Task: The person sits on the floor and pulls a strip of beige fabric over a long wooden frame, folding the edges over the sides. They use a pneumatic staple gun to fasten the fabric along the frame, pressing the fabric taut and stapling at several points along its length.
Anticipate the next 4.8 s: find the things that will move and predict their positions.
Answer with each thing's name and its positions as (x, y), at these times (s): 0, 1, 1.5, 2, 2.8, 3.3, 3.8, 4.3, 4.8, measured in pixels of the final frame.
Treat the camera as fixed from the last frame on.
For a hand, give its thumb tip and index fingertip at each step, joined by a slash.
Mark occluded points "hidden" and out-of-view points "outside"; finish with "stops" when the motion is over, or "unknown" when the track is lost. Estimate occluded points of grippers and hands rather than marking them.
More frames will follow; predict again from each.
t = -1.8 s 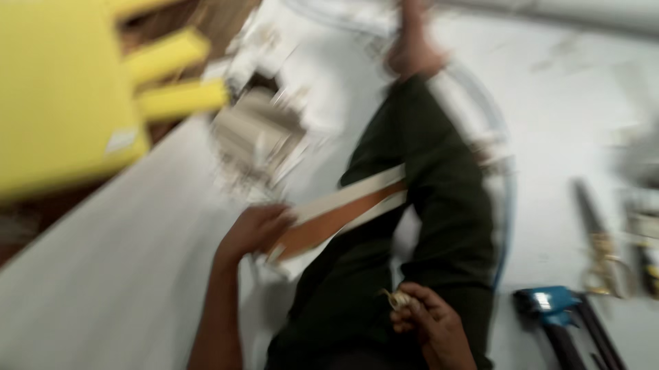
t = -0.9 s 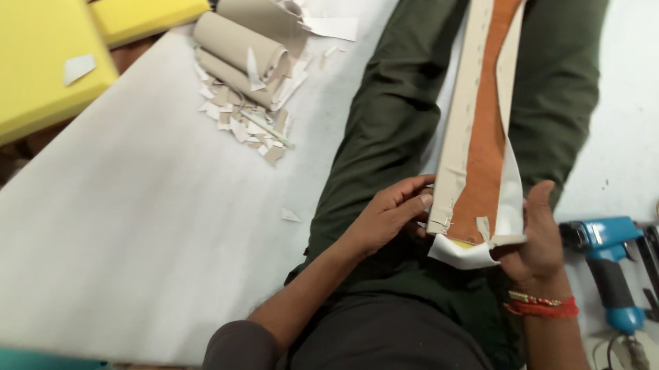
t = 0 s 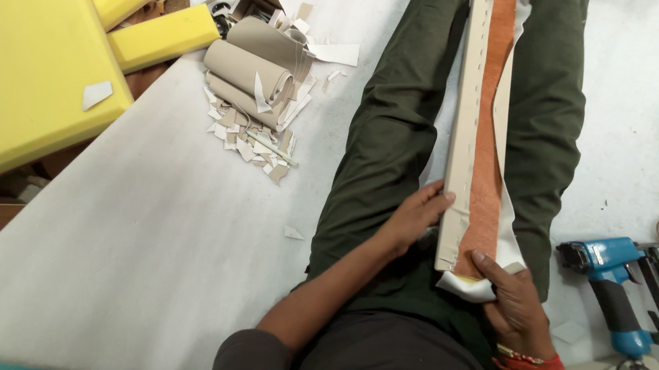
long wooden frame wrapped in beige fabric: (484, 128) (454, 239) (460, 187) (507, 108) (493, 153) (491, 173) (526, 166) (546, 149) (534, 111)
left hand: (449, 197)/(457, 186) (395, 182)/(442, 202) (444, 189)/(475, 130) (480, 160)/(484, 70) (435, 223)/(459, 130) (444, 234)/(466, 147) (484, 215)/(499, 136) (557, 149)/(541, 98) outside
right hand: (478, 255)/(478, 237) outside outside/(622, 89) (525, 105)/(518, 97) (501, 174)/(502, 153) (504, 188)/(504, 168) (535, 177)/(536, 156) (544, 172)/(543, 149) outside

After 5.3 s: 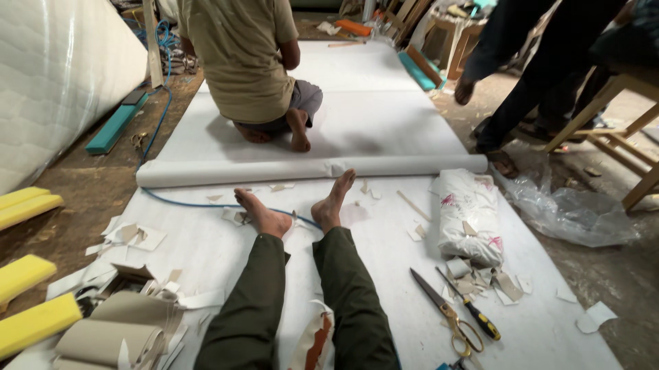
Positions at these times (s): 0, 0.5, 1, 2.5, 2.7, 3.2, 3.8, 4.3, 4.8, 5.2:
long wooden frame wrapped in beige fabric: (311, 349) (297, 337) outside outside outside outside outside outside stops
left hand: (275, 185)/(265, 175) (247, 218)/(247, 207) outside/(276, 362) outside/(284, 357) outside/(290, 347) outside/(288, 361) outside (291, 333)/(289, 331) (305, 360)/(302, 338) outside/(297, 345)
right hand: (337, 173)/(354, 166) (319, 194)/(339, 174) outside (293, 334)/(297, 345) (301, 335)/(297, 339) (303, 323)/(291, 336) (302, 326)/(295, 340) (299, 319)/(290, 331) (309, 333)/(298, 338) (302, 332)/(292, 340)

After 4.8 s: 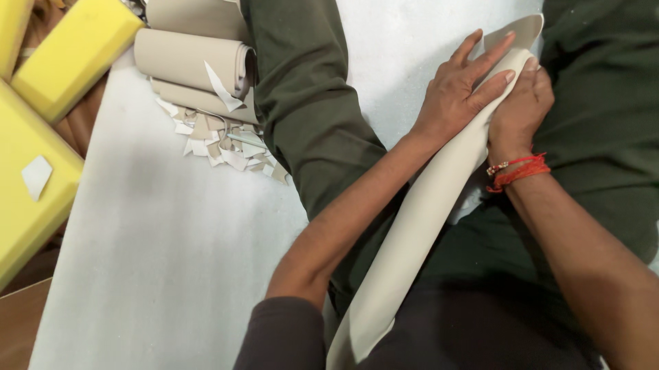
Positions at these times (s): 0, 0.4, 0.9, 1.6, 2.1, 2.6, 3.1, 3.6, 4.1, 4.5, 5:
long wooden frame wrapped in beige fabric: (429, 203) (429, 207) (426, 212) (441, 195) (433, 215) (429, 224) (426, 219) (425, 219) (405, 218) stops
left hand: (511, 80)/(511, 40) (507, 110)/(506, 58) (509, 107)/(517, 52) (525, 42)/(509, 2) (516, 117)/(497, 59) (496, 138)/(485, 85) (478, 88)/(469, 56) (509, 87)/(481, 29) (459, 137)/(451, 85) (453, 128)/(446, 80) (450, 128)/(436, 78)
right hand: (543, 38)/(509, 44) (532, 37)/(499, 47) (530, 75)/(489, 85) (540, 74)/(494, 86) (528, 81)/(488, 97) (530, 77)/(486, 102) (523, 68)/(480, 99) (514, 79)/(477, 100) (491, 71)/(464, 104) (481, 61)/(460, 100) (451, 113)/(452, 123)

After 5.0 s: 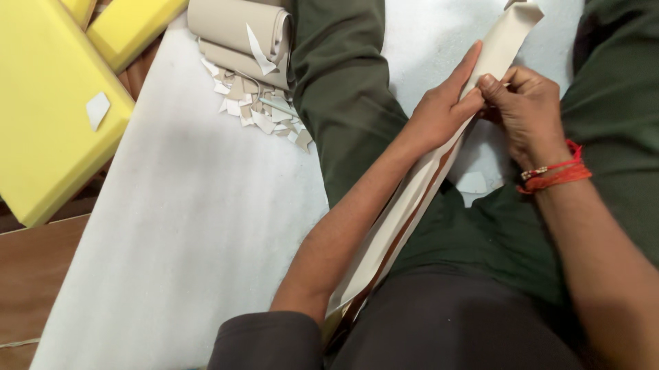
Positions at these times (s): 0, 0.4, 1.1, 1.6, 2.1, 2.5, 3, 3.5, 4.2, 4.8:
long wooden frame wrapped in beige fabric: (424, 180) (417, 177) (513, 213) (503, 226) (498, 229) (491, 229) (487, 223) (486, 214) (504, 212) (529, 210)
left hand: (482, 94)/(473, 41) (483, 83)/(482, 61) (605, 163)/(640, 89) (602, 177)/(640, 93) (593, 185)/(619, 99) (574, 189)/(620, 100) (564, 184)/(608, 98) (614, 161)/(634, 112) (644, 117)/(658, 80) outside
right hand: (483, 71)/(482, 83) (481, 58)/(480, 70) outside outside/(654, 274) (633, 298)/outside outside (638, 154)/(644, 142) (645, 142)/(646, 153) outside/(652, 139) outside

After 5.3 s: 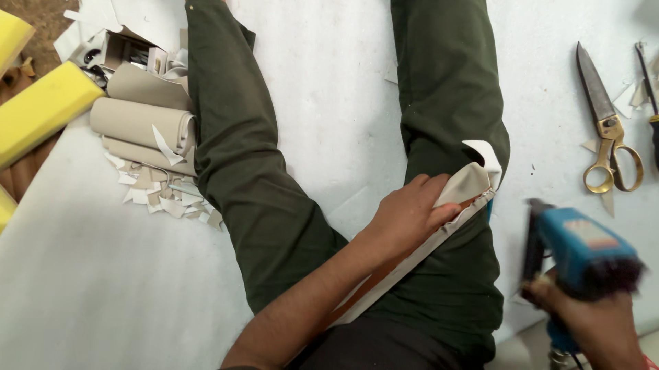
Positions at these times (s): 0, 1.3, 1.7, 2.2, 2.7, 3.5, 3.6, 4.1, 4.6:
long wooden frame wrapped in beige fabric: (396, 269) (393, 268) (388, 279) (387, 279) (397, 275) (395, 274) (396, 275) (398, 270) (400, 269)
blue pneumatic staple gun: (579, 252) (542, 285) (545, 251) (552, 244) stops
left hand: (458, 207)/(448, 189) (448, 217)/(438, 175) (452, 231)/(450, 184) (444, 228)/(460, 176) (455, 229)/(469, 182) (452, 231)/(467, 181) (453, 231)/(467, 180) (453, 226)/(471, 180) (453, 226)/(473, 177)
right hand: (534, 286)/(555, 279) (504, 301)/(526, 288) (513, 264)/(566, 237) (471, 206)/(471, 202) (475, 211)/(473, 217) (473, 209)/(469, 213) (474, 208)/(469, 211) (471, 205)/(469, 209) (482, 206)/(497, 193)

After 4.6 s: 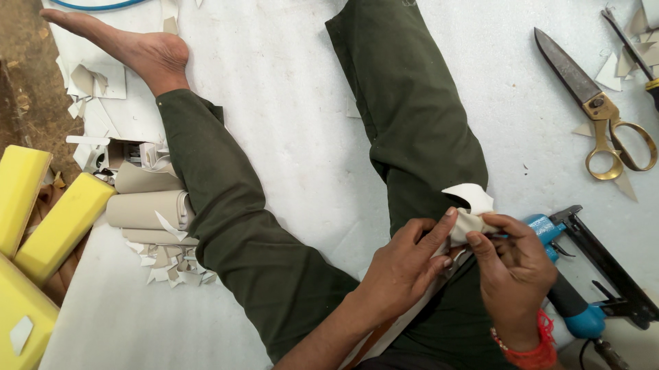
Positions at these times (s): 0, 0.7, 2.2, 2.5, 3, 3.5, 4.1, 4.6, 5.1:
long wooden frame wrapped in beige fabric: (399, 319) (396, 315) (393, 312) (388, 321) (382, 324) (409, 261) (395, 297) (371, 313) (367, 321)
blue pneumatic staple gun: (568, 262) (568, 262) (568, 262) (568, 262) (568, 262) (528, 231) (559, 233) (532, 259) (534, 254)
left hand: (447, 263)/(453, 210) (446, 260)/(450, 205) (440, 261)/(453, 223) (440, 259)/(466, 224) (429, 260)/(463, 221) (429, 241)/(454, 203) (423, 246)/(456, 219) (424, 245)/(453, 213) (421, 248)/(454, 212)
right hand: (474, 234)/(487, 216) (471, 231)/(493, 210) (470, 230)/(470, 240) (472, 227)/(469, 237) (471, 228)/(466, 231) (504, 258)/(545, 208) (542, 254)/(579, 223) (529, 318)/(506, 298) (521, 301)/(537, 294)

